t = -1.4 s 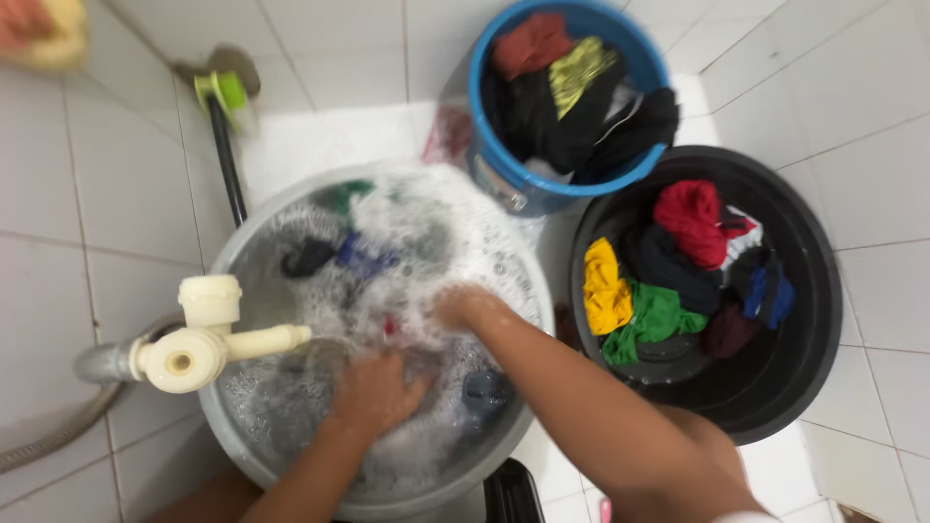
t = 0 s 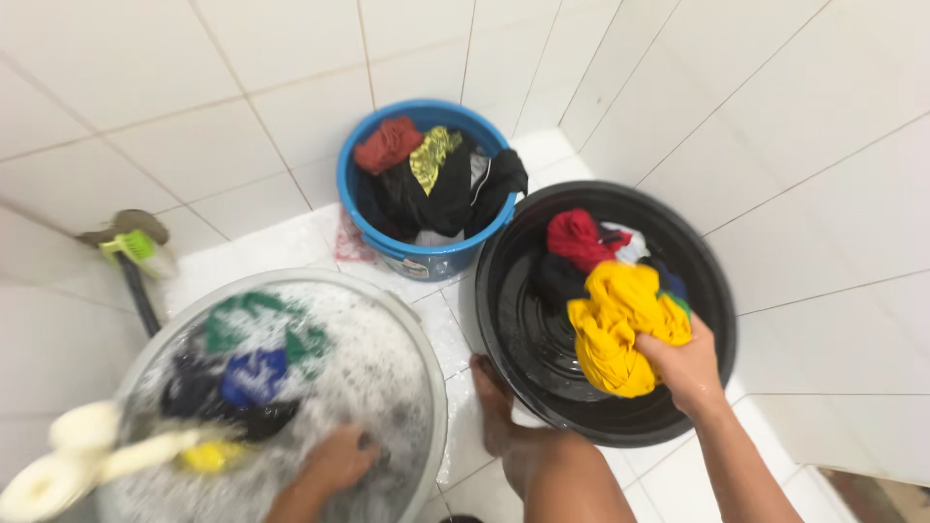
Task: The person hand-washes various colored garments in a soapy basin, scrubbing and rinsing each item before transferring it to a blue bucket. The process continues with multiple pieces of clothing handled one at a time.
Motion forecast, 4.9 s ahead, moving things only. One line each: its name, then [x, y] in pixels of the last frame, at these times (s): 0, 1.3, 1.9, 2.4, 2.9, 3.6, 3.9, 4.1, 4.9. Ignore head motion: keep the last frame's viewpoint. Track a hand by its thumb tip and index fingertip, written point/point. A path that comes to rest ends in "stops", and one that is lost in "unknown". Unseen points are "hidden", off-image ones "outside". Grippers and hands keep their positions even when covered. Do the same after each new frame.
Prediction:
bright green garment: [676, 304] [355, 443] [347, 470] [290, 403] [365, 387] [318, 439] [357, 468] [338, 431] [338, 431]
golden yellow garment: [625, 327] [355, 439] [400, 452] [323, 327] stops
gray wash basin: [273, 421] [273, 421] [273, 421] [273, 421] [273, 421] [273, 421] [273, 421] [321, 481] [302, 429]
left hand: [378, 456]/[371, 439] outside/[272, 494] [315, 508]/[312, 475] outside/[133, 482] [347, 442]/[335, 428] [289, 414]/[331, 396] [323, 475]/[317, 448] [250, 518]/[248, 484] [231, 520]/[241, 472]
right hand: [636, 340]/[644, 314] [375, 472]/[364, 411] [407, 446]/[391, 408] [380, 352]/[377, 355] [365, 408]/[382, 391] outside/[239, 496] [353, 466]/[358, 425] [484, 413]/[501, 407] [452, 344]/[453, 361]

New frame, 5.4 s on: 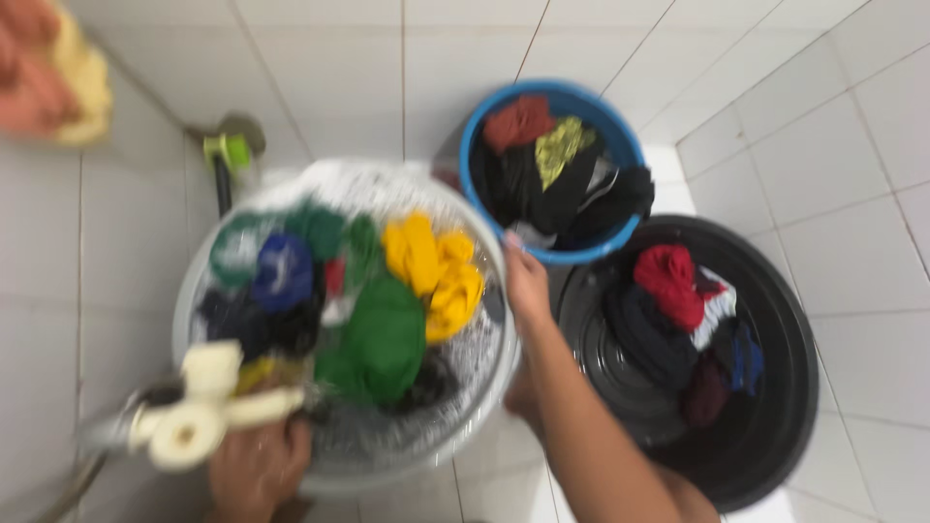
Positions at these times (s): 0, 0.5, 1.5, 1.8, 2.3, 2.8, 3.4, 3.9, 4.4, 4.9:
bright green garment: [378, 337] [378, 337] [378, 337] [378, 337] [382, 320] [404, 277] [406, 264] [400, 272] [404, 254] [410, 228]
gray wash basin: [346, 327] [338, 323] [338, 317] [348, 325] [361, 309] [352, 298] stops
black plastic basin: [686, 360] [685, 345] [693, 391] stops
blue plastic bucket: [554, 171] [554, 171] [554, 171] [553, 166] [574, 162] stops
left hand: [296, 417]/[290, 386] [288, 417]/[282, 392] [290, 405]/[280, 379] [290, 411]/[281, 379] [335, 395]/[312, 355] [354, 332]/[340, 306] [392, 331]/[376, 283] [330, 329]/[326, 264] [412, 335]/[398, 327] [385, 389]/[384, 344]
right hand: [529, 243]/[516, 256] [529, 334]/[531, 335] [587, 279]/[561, 288] [580, 250]/[556, 260] [425, 339]/[420, 281] [411, 324]/[416, 293] [405, 239]/[401, 241] [441, 258]/[408, 227] [414, 314]/[415, 299] [396, 193]/[407, 181]

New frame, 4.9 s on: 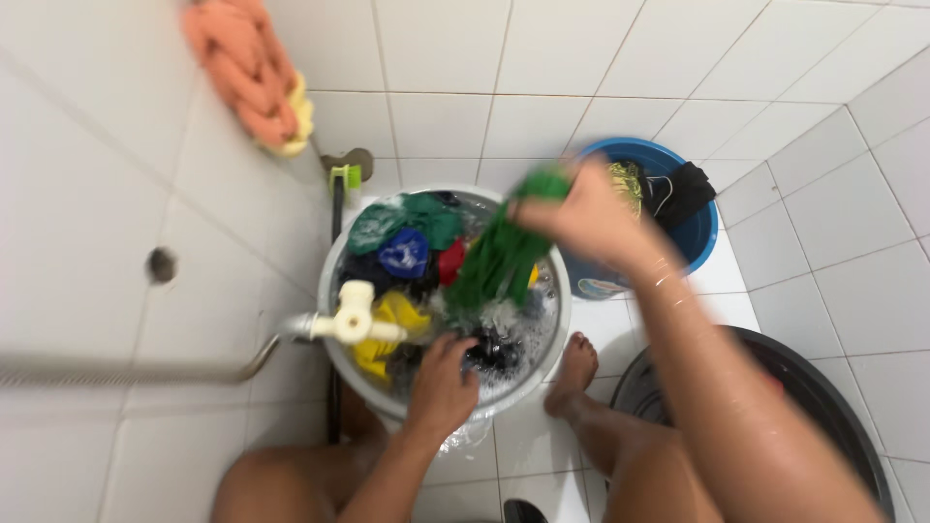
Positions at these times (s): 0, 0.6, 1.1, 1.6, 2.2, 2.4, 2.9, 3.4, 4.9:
bright green garment: [509, 247] [496, 197] [499, 227] [488, 307] [484, 291] [493, 195] [480, 313] [480, 319] [500, 299]
cream plastic faucet knob: [356, 293] [325, 285] [362, 301] stops
left hand: [470, 371]/[472, 337] [355, 309]/[328, 301] [408, 329]/[411, 299] [463, 332]/[459, 317] [440, 308]/[451, 310] [442, 289]/[453, 284] [462, 300]/[449, 285] [473, 289]/[473, 288] [429, 312]/[489, 312]
right hand: [519, 216]/[523, 210] [497, 120]/[510, 121] [517, 188]/[530, 157] [492, 329]/[498, 314] [514, 246]/[517, 243] [576, 134]/[582, 107] [511, 288]/[512, 266] [518, 323]/[510, 313] [513, 296]/[495, 269]

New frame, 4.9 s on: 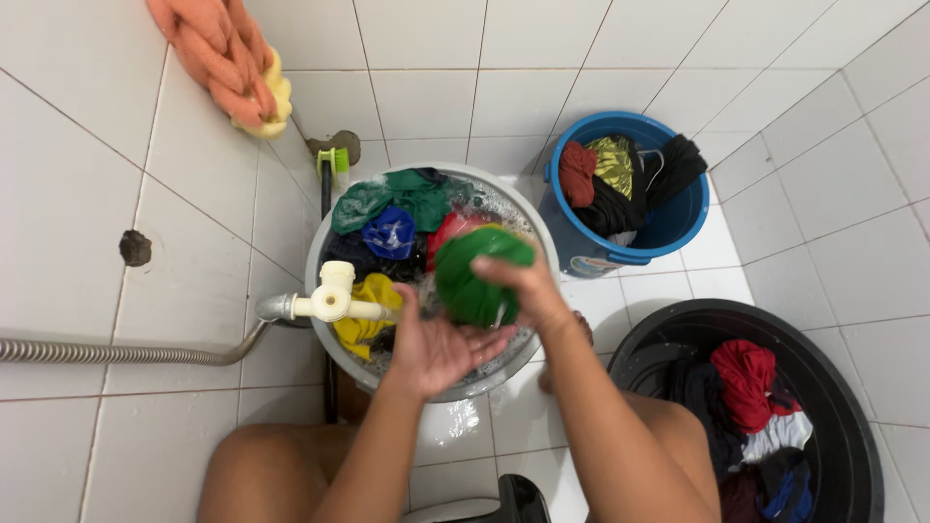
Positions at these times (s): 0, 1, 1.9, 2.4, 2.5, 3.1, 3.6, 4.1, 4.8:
bright green garment: [481, 275] [498, 288] [647, 212] [647, 212] [647, 212] [647, 212] [647, 212] [647, 212] hidden
golden yellow garment: [495, 241] [495, 241] [495, 241] [487, 247] [487, 261] [485, 245] [492, 273] [460, 302] [555, 171]
left hand: [403, 286]/[466, 286] [509, 334]/[516, 316] [448, 364]/[440, 342] [439, 355]/[426, 338] [434, 362]/[423, 346] [473, 342]/[445, 303] [442, 288]/[435, 266] [449, 315]/[455, 301] [443, 246]/[462, 235]
right hand: [483, 267]/[468, 241] [466, 244]/[474, 231] [517, 314]/[501, 282] [483, 298]/[483, 272] [479, 305]/[485, 283] [493, 253]/[500, 234] [519, 266]/[522, 233] [480, 315]/[484, 307] [549, 78]/[570, 29]

